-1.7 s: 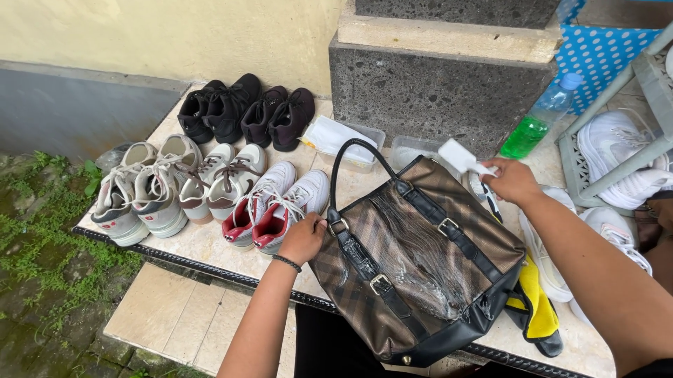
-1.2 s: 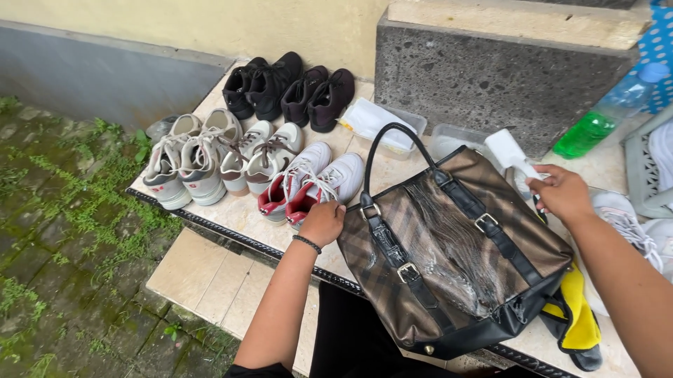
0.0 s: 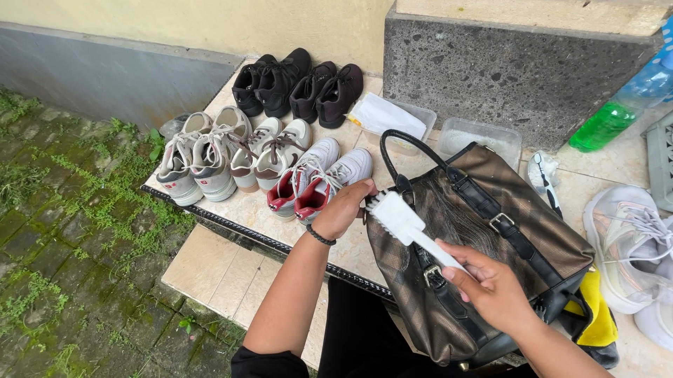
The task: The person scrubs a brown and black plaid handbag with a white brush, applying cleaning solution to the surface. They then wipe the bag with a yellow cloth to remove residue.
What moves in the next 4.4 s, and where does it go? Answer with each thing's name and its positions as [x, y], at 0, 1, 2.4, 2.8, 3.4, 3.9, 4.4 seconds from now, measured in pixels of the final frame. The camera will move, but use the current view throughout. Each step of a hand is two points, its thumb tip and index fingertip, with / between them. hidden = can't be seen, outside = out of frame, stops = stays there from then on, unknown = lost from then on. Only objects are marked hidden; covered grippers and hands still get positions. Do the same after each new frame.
brown and black plaid handbag: [475, 255] [473, 256] [476, 251] [473, 250] [466, 237] stops
white scrub brush: [419, 236] [431, 243] [429, 224] [427, 228] [434, 259] [432, 262] [449, 252]
left hand: [368, 181]/[377, 198] [369, 198]/[368, 201] [381, 191]/[392, 191] [388, 186]/[376, 190] [375, 176]/[361, 185] [369, 183]/[368, 192] [354, 250]/[337, 237]
right hand: [447, 273]/[438, 244] [471, 279]/[455, 248] [464, 252]/[445, 226] [463, 249]/[439, 227] [466, 275]/[440, 257] [461, 259]/[441, 241] [481, 273]/[462, 253]

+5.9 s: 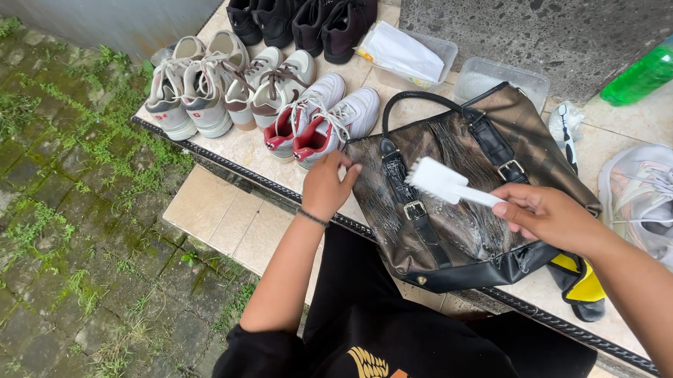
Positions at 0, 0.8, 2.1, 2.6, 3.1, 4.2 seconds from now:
white scrub brush: [465, 192] [439, 211] [450, 207] [461, 224] [476, 227] [491, 226]
left hand: [358, 167]/[348, 168] [372, 150]/[372, 138] [395, 166]/[395, 146] [393, 165]/[391, 151] stops
right hand: [497, 211]/[485, 210] [436, 212]/[437, 207] [450, 203]/[444, 204] [463, 217]/[459, 214] [481, 219]/[475, 217] [508, 228]/[501, 223]

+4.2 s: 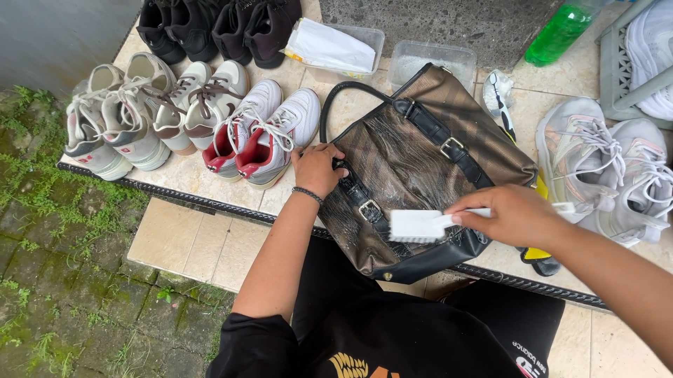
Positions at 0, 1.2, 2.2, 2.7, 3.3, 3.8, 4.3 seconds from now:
brown and black plaid handbag: [421, 175] [421, 177] [420, 176] [422, 175] [421, 173] [422, 176] [410, 184]
white scrub brush: [447, 220] [459, 226] [455, 221] [435, 222] [429, 231] [443, 225] [431, 235]
left hand: [344, 171]/[340, 159] [344, 172]/[340, 161] [346, 172]/[342, 160] [344, 171]/[341, 160] [342, 170]/[339, 159] [340, 175]/[336, 154] [370, 272]/[344, 277]
right hand: [462, 220]/[456, 215] [470, 228]/[461, 228] [463, 222]/[457, 219] [449, 220]/[439, 220] [437, 235]/[427, 237] [446, 226]/[442, 223] [446, 241]/[437, 230]

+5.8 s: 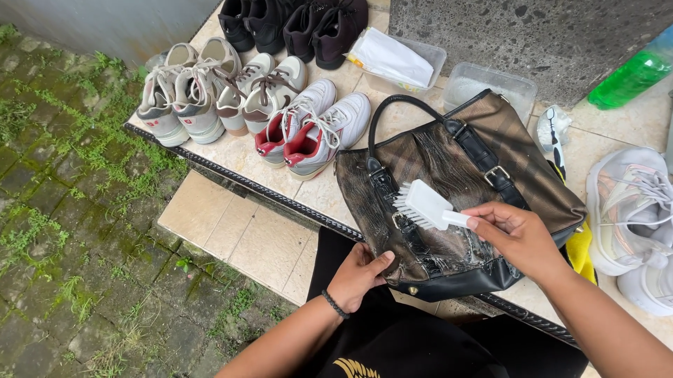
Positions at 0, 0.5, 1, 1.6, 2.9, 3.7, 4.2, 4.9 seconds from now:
brown and black plaid handbag: [455, 197] [461, 195] [464, 194] [475, 197] [477, 199] [464, 203] [455, 204] [457, 207]
white scrub brush: [450, 216] [443, 239] [461, 220] [446, 261] [439, 198] [451, 178] [431, 151] [422, 158]
left hand: [391, 252]/[380, 254] [385, 248]/[376, 252] [378, 173]/[376, 155] [397, 163]/[398, 157] [395, 163]/[398, 158] [370, 171]/[379, 174] [382, 176]/[383, 181] [383, 180]/[383, 183]
right hand: [472, 225]/[462, 214] [458, 245]/[447, 235] [473, 237]/[457, 210] [458, 275]/[442, 256] [449, 209]/[440, 190] [475, 186]/[455, 176] [449, 161]/[435, 150] [427, 167]/[410, 162]

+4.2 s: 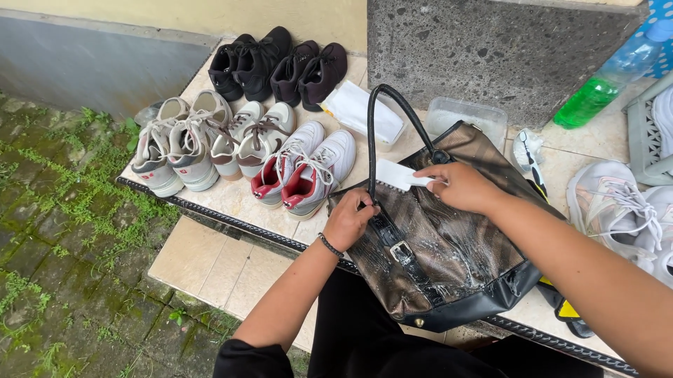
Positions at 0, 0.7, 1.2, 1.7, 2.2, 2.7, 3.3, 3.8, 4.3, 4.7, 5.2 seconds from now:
brown and black plaid handbag: [444, 228] [446, 230] [447, 229] [445, 228] [446, 228] [457, 229] [457, 233] [463, 234] [460, 232] [455, 233] [456, 238]
white scrub brush: [415, 181] [408, 188] [418, 178] [421, 170] [398, 185] [423, 195] [429, 212] [425, 229] [451, 279] [480, 297] [510, 297]
left hand: [373, 207]/[374, 212] [374, 211]/[375, 214] [373, 214]/[372, 216] [381, 229]/[376, 234] [387, 226]/[384, 232] [367, 203]/[358, 203] [364, 193]/[354, 186] [372, 198]/[364, 186] [369, 199]/[362, 190] [386, 219]/[382, 209] [407, 292]/[399, 284]
right hand: [433, 188]/[419, 180] [413, 197]/[397, 193] [430, 179]/[415, 176] [434, 173]/[419, 169] [407, 185]/[401, 182] [435, 198]/[428, 193] [453, 221]/[438, 209] [449, 234]/[432, 225] [480, 286]/[457, 277] [508, 308]/[481, 293] [541, 307]/[514, 294]

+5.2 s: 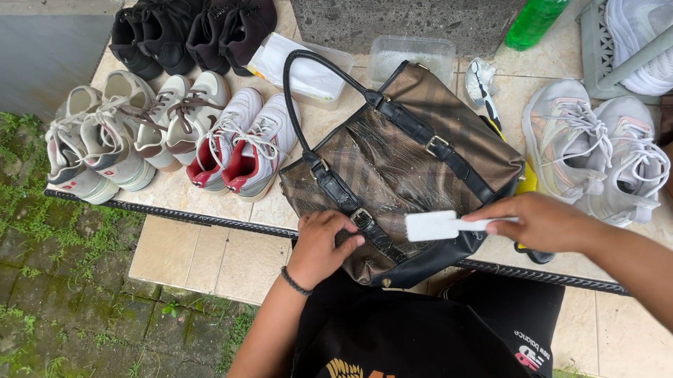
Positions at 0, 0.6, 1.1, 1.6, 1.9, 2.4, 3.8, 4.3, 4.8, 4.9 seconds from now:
brown and black plaid handbag: [403, 176] [396, 176] [389, 172] [389, 170] [395, 169] [402, 162] stops
white scrub brush: [460, 225] [468, 242] [510, 149] [506, 101] [522, 91] [457, 215] [446, 228] [428, 247] [401, 255] [413, 222]
left hand: [361, 239]/[354, 233] [378, 285]/[366, 261] [378, 274]/[363, 256] [366, 264]/[357, 261] [358, 256]/[349, 258] [344, 220]/[340, 227] [349, 208]/[348, 216] [343, 193]/[341, 202] [325, 186]/[325, 195] [320, 185]/[321, 193]
right hand: [488, 228]/[464, 221] [505, 254]/[480, 237] [504, 184]/[526, 188] [498, 135]/[505, 133] [507, 126]/[515, 124] [485, 240]/[473, 234] [468, 259]/[456, 260] [453, 276]/[441, 271] [422, 276]/[412, 276] [432, 247]/[422, 245]

